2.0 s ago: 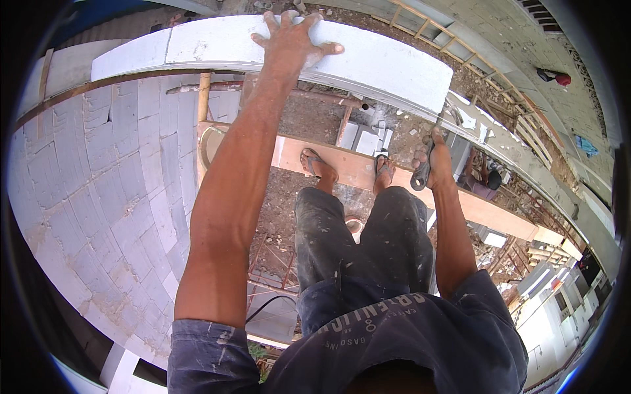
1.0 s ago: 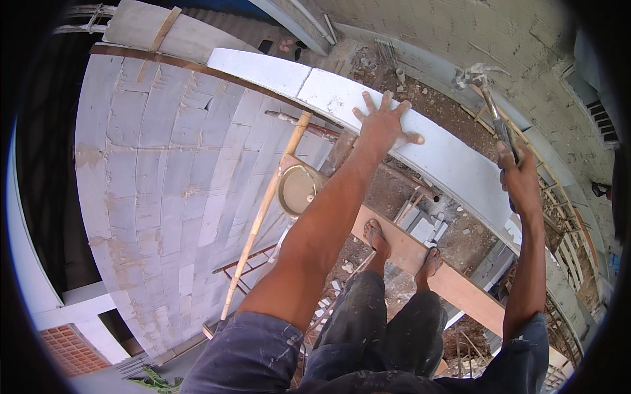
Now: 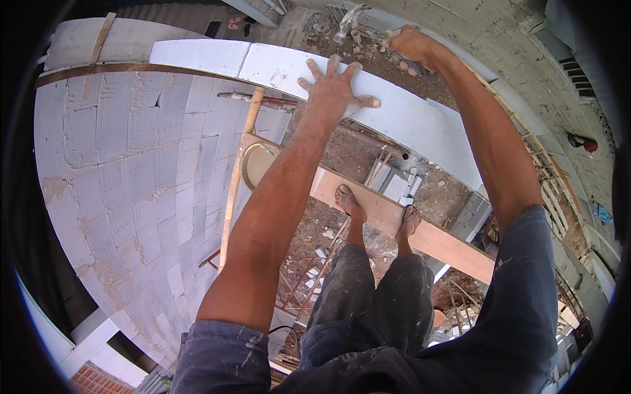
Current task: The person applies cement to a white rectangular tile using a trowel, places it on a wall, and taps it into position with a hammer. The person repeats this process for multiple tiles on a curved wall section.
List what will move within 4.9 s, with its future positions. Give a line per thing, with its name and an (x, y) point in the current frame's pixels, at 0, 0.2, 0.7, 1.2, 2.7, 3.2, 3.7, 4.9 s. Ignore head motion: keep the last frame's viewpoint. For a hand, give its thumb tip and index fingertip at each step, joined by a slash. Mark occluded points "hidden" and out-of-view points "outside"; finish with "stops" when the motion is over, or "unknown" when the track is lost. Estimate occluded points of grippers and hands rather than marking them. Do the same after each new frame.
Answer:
claw hammer: (380, 36) (405, 61) (457, 65) (339, 21) (483, 224) (454, 251) (360, 135) (388, 150)
left hand: (376, 106)/(354, 66) (372, 107)/(350, 65) (372, 106)/(348, 65) (380, 106)/(357, 66) (362, 100)/(340, 62) (371, 104)/(348, 65) (272, 82)/(275, 59) (276, 79)/(269, 57)
right hand: (380, 45)/(391, 46) (410, 62)/(419, 68) (460, 79)/(464, 90) (347, 30)/(353, 36) (481, 222)/(473, 222) (447, 256)/(435, 262) (339, 165)/(360, 145) (380, 191)/(394, 189)

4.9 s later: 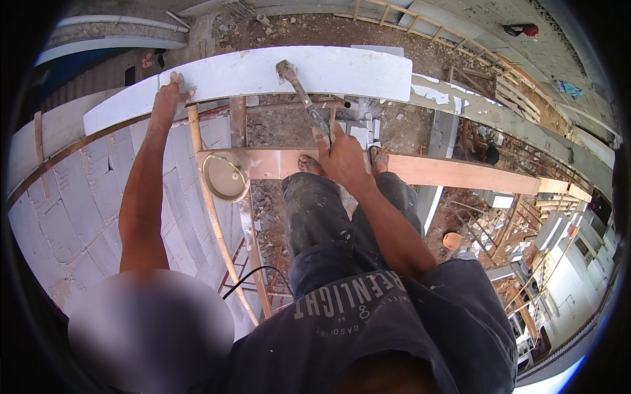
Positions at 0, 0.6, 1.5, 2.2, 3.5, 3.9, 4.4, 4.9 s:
claw hammer: (309, 105) (435, 134) (354, 168) (430, 165) (245, 69) stops
left hand: (193, 94)/(180, 79) (185, 90)/(170, 92) (196, 96)/(183, 80) (188, 98)/(178, 80) (174, 84)/(166, 78) (175, 111)/(161, 107) (272, 241)/(260, 239) (228, 163)/(228, 165)
right hand: (318, 144)/(333, 137) (433, 134)/(420, 141) (370, 191)/(370, 198) (427, 165)/(419, 183) (299, 183)/(300, 174) (381, 202)/(387, 209) (398, 197)/(401, 192) (408, 202)/(417, 209)

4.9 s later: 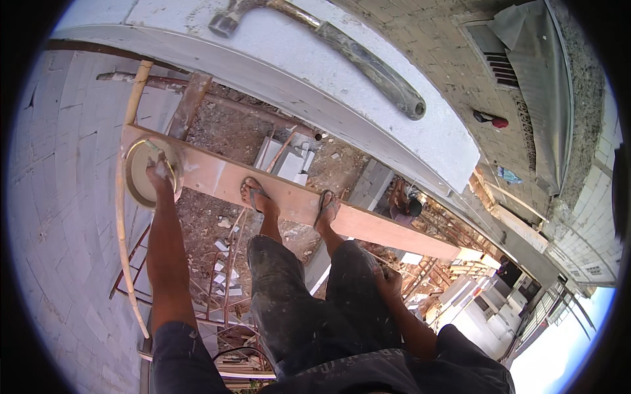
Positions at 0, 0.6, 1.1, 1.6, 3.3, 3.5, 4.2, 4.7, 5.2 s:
cement bucket with yellow handle: (153, 171) (148, 171) (162, 178) (290, 223) (347, 232) (346, 225) stops
pointed trowel with wooden handle: (162, 180) (162, 180) (181, 170) (339, 232) (376, 228) (376, 224) (357, 230) (352, 231) (399, 211)
left hand: (156, 157)/(155, 158) (130, 161)/(133, 160) (141, 207)/(141, 207) (247, 261)/(243, 257) (351, 250)/(352, 249) (331, 254)/(329, 252) (386, 268)/(374, 265) (407, 268)/(400, 263) (401, 266)/(395, 264)
right hand: (372, 268)/(378, 275) (467, 152)/(478, 130) (442, 144)/(458, 126) (429, 123)/(439, 109) unknown

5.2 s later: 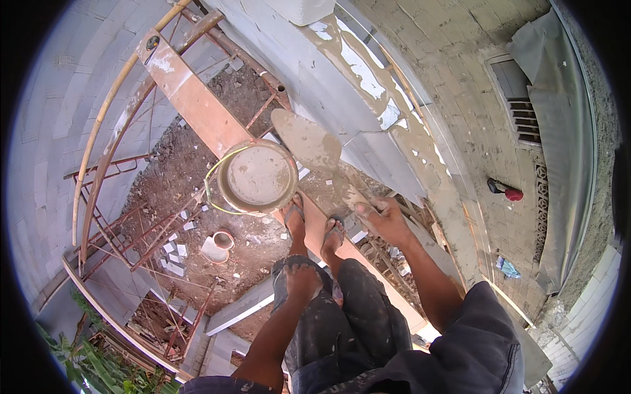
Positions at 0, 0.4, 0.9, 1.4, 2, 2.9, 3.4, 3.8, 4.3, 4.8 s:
pointed trowel with wooden handle: (320, 155) (402, 145) (391, 116) (432, 194) (362, 200) (299, 203) (453, 240) (452, 221) (468, 221) (274, 169)
left hand: (316, 276)/(311, 271) (311, 275)/(305, 268) (306, 273)/(298, 267) (300, 270)/(292, 264) (310, 277)/(301, 271) (306, 276)/(299, 272) (302, 273)/(293, 266) (303, 273)/(294, 267) (322, 293)/(319, 286) (328, 289)/(323, 282)
right hand: (357, 206)/(358, 201) (409, 182)/(418, 169) (399, 157)/(407, 150) (438, 241)/(448, 228) (382, 246)/(391, 226) (342, 228)/(340, 226) (459, 273)/(467, 262) (457, 261)/(467, 249) (457, 270)/(463, 262) (294, 198)/(296, 186)

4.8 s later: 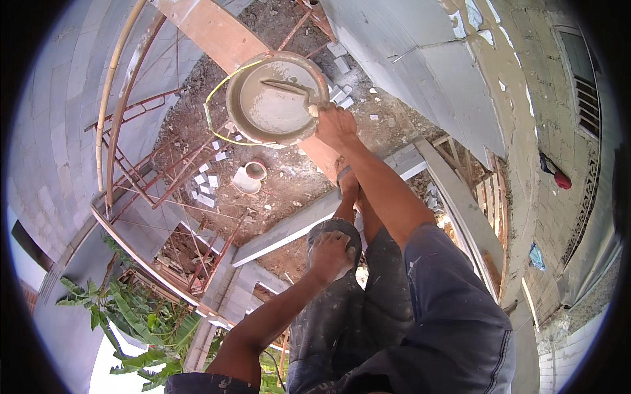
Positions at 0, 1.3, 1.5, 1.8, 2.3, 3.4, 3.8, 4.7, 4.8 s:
pointed trowel with wooden handle: (296, 93) (511, 256) (515, 239) (524, 199) (435, 136) (487, 208) (512, 266) (484, 236) (455, 208)
left hand: (351, 250)/(347, 240) (344, 239)/(335, 229) (346, 241)/(336, 230) (349, 242)/(340, 232) (356, 251)/(349, 244) (346, 245)/(343, 238) (350, 244)/(344, 238) (356, 251)/(350, 243) (357, 252)/(351, 244)
right hand: (321, 130)/(325, 116) (501, 292)/(512, 285) (503, 280)/(515, 271) (512, 248)/(525, 235) (440, 214)/(453, 197) (487, 262)/(492, 245) (504, 296)/(514, 289) (473, 283)/(481, 272) (454, 262)/(463, 248)

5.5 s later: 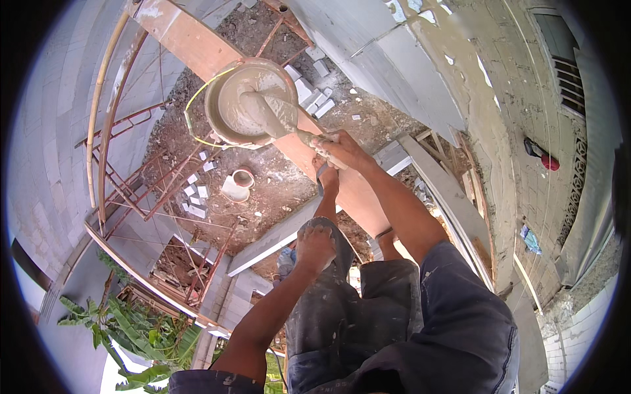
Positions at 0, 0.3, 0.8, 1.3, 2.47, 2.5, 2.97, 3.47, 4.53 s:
pointed trowel with wooden handle: (278, 118) (345, 166) (497, 261) (493, 256) (269, 111) (266, 113) (436, 216) (501, 280) (416, 212)
right hand: (314, 143)/(315, 145) (393, 210)/(384, 199) (490, 288)/(501, 280) (482, 283)/(493, 275) (298, 130)/(305, 133) (305, 133)/(309, 135) (448, 256)/(448, 237) (489, 304)/(498, 299) (427, 259)/(433, 244)

